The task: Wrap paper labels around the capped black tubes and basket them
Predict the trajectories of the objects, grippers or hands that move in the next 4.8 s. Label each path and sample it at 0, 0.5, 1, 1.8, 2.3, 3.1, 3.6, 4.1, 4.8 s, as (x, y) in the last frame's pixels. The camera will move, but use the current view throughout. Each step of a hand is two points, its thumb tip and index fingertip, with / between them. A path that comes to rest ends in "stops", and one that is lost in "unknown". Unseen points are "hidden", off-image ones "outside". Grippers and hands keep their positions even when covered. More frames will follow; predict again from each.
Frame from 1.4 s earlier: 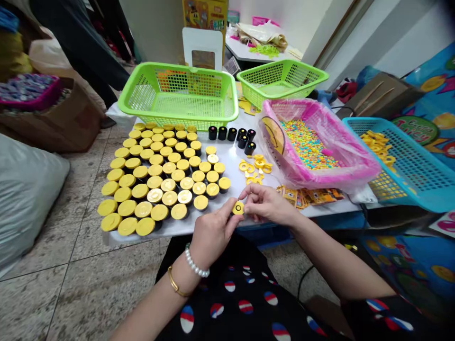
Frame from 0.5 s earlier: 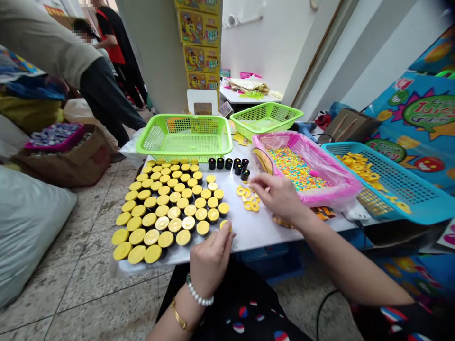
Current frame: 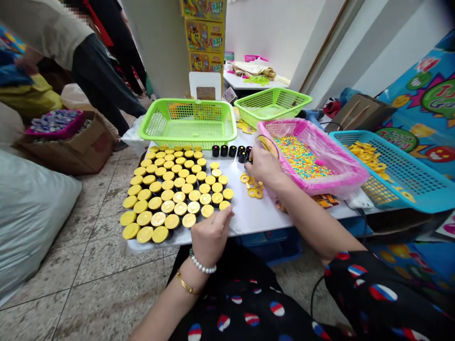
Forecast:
black tube: (249, 159) (240, 204) (244, 208) (249, 216) (246, 214) (247, 214) (249, 215) (247, 213) (232, 201)
yellow plastic cap: (252, 192) (252, 192) (262, 193) (250, 212) (248, 212) (247, 212) (249, 213) (246, 212) hidden
left hand: (232, 215)/(232, 208) (236, 218)/(232, 207) (245, 216)/(241, 202) (249, 221)/(246, 212) (248, 222)/(248, 212) (252, 219)/(251, 206) (250, 221)/(252, 209) (251, 222)/(250, 211) (249, 224)/(241, 205)
right hand: (250, 164)/(251, 158) (244, 210)/(244, 197) (259, 197)/(259, 191) (248, 210)/(250, 210) (246, 211)/(248, 210) (249, 208)/(251, 209) (259, 210)/(251, 209) (243, 211)/(250, 211) (248, 163)/(248, 165)

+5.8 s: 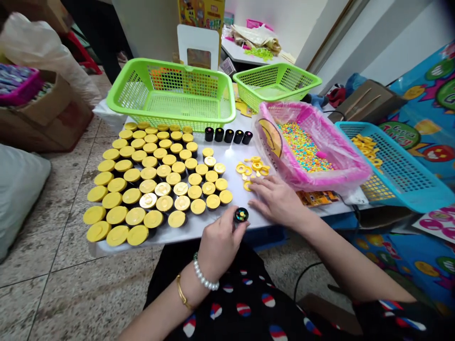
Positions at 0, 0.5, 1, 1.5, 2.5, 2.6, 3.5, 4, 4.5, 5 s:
black tube: (240, 216) (240, 213) (244, 214) (243, 213) (244, 214) (244, 212) (220, 203) stops
black tube: (247, 137) (247, 137) (247, 137) (247, 137) (247, 137) (247, 137) (245, 136) (245, 203) (235, 219) (238, 221)
yellow plastic cap: (247, 186) (259, 236) (245, 212) (244, 211) (243, 213) (243, 211) hidden hidden hidden hidden
yellow plastic cap: (240, 168) (240, 168) (240, 168) (240, 168) (240, 168) (240, 168) (240, 168) (240, 168) (243, 169) (247, 216)
left hand: (245, 220)/(240, 210) (243, 219)/(240, 207) (242, 222)/(244, 208) (245, 212)/(247, 214) (246, 220)/(248, 207) (247, 221)/(248, 208) (233, 223)/(236, 211) (240, 228)/(239, 206) (239, 226)/(238, 208) (243, 228)/(240, 214)
right hand: (251, 199)/(250, 187) (263, 234)/(252, 232) (247, 213)/(240, 206) (242, 212)/(241, 209) (241, 211)/(246, 208) (237, 211)/(245, 207) (241, 132)/(243, 125) (243, 202)/(243, 192) (240, 172)/(242, 169) (248, 208)/(242, 214)

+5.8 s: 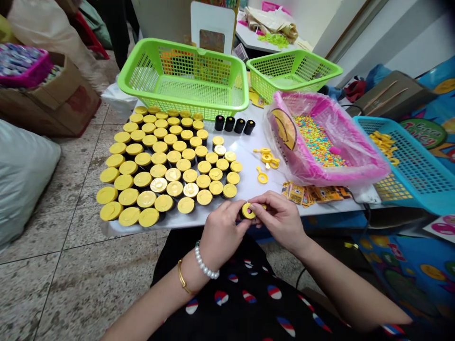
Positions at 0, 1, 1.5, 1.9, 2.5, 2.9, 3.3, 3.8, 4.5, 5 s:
black tube: (247, 212) (246, 213) (248, 212) (248, 211) (245, 205) (241, 206) (239, 197) stops
black tube: (250, 127) (250, 127) (250, 127) (250, 127) (250, 127) (250, 127) (250, 127) (257, 156) (254, 219) (256, 215)
yellow plastic cap: (262, 177) (262, 177) (262, 177) (262, 177) (262, 177) (262, 177) (262, 177) (262, 177) (264, 189) (273, 220)
left hand: (249, 217)/(250, 205) (252, 221)/(248, 202) (253, 216)/(256, 208) (250, 216)/(254, 208) (250, 213)/(249, 205) (244, 217)/(241, 202) (245, 225)/(248, 226) (248, 225)/(251, 210) (256, 225)/(256, 211) (256, 223)/(255, 210)
right hand: (252, 206)/(248, 207) (256, 202)/(249, 197) (264, 206)/(253, 205) (264, 214)/(248, 204) (244, 205)/(243, 204) (238, 199)/(239, 199) (249, 146)/(252, 141) (258, 162)/(252, 150) (256, 198)/(262, 193) (268, 208)/(265, 203)

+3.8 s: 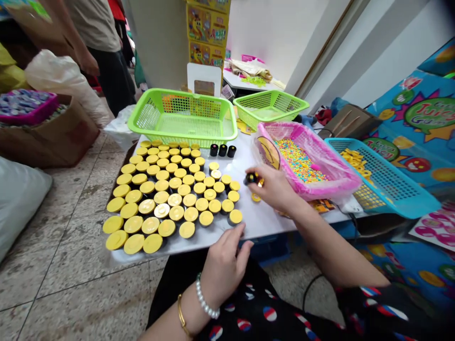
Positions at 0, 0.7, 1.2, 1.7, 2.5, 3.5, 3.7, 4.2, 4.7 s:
black tube: (250, 178) (253, 237) (254, 233) (252, 232) (254, 234) (254, 230) (255, 232) stops
yellow plastic cap: (255, 197) (260, 207) (270, 236) (264, 243) (255, 232) (255, 229) (255, 231) stops
left hand: (248, 243)/(249, 228) (255, 243)/(254, 229) (255, 241)/(253, 228) (253, 239)/(252, 226) (255, 239)/(253, 225) (254, 231)/(255, 228) (259, 241)/(255, 223) (257, 242)/(255, 225) (256, 245)/(253, 223)
right hand: (252, 183)/(245, 173) (253, 216)/(258, 211) (264, 225)/(261, 220) (262, 246)/(256, 230) (256, 230)/(260, 228) (254, 230)/(261, 229) (262, 225)/(259, 226) (265, 223)/(252, 218) (249, 231)/(248, 226)

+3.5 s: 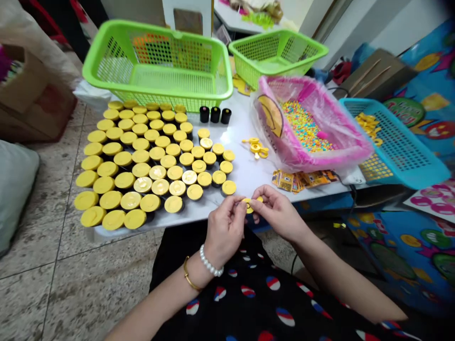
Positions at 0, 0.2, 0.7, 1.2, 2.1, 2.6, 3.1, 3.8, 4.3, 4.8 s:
black tube: (247, 204) (248, 206) (247, 207) (245, 207) (228, 183) stops
black tube: (225, 116) (225, 116) (225, 116) (225, 116) (225, 116) (250, 177) (240, 204) (236, 208) (237, 208) (240, 205)
yellow plastic cap: (262, 152) (262, 152) (262, 152) (262, 152) (262, 152) (262, 152) (263, 149) (251, 178) (253, 185) (257, 198)
yellow plastic cap: hidden hidden hidden hidden hidden (256, 148) (256, 148) (246, 171) (238, 176) (238, 176)
left hand: (247, 205)/(248, 202) (251, 214)/(248, 196) (250, 215)/(248, 198) (248, 218)/(246, 197) (232, 216)/(238, 209) (236, 219)/(238, 201) (243, 210)/(242, 194) (240, 215)/(238, 201) (241, 215)/(238, 201) (241, 211)/(243, 195)
right hand: (247, 204)/(254, 202) (256, 199)/(252, 199) (259, 197)/(245, 192) (241, 205)/(241, 199) (234, 119)/(236, 112) (249, 178)/(243, 170) (268, 154)/(264, 148) (251, 183)/(248, 169) (253, 187)/(243, 183) (254, 198)/(253, 182)

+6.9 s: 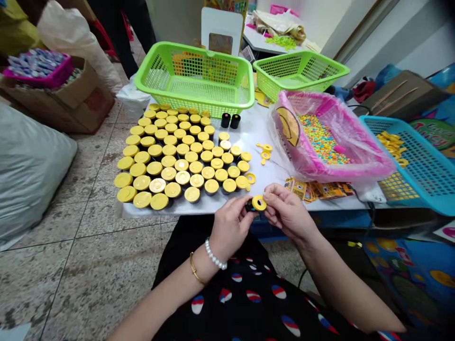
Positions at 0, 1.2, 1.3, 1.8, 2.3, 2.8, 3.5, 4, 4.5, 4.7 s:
left hand: (253, 212)/(254, 199) (259, 212)/(260, 196) (258, 212)/(259, 195) (255, 207)/(255, 195) (255, 212)/(251, 190) (254, 210)/(253, 200) (257, 214)/(260, 199) (257, 197)/(253, 204) (259, 214)/(261, 201) (258, 214)/(260, 204)
right hand: (262, 194)/(267, 199) (257, 200)/(259, 200) (256, 204)/(259, 200) (255, 203)/(255, 199) (253, 205)/(253, 199) (255, 207)/(256, 195) (254, 201)/(255, 203) (253, 199)/(254, 203) (263, 193)/(258, 201) (253, 203)/(255, 196)

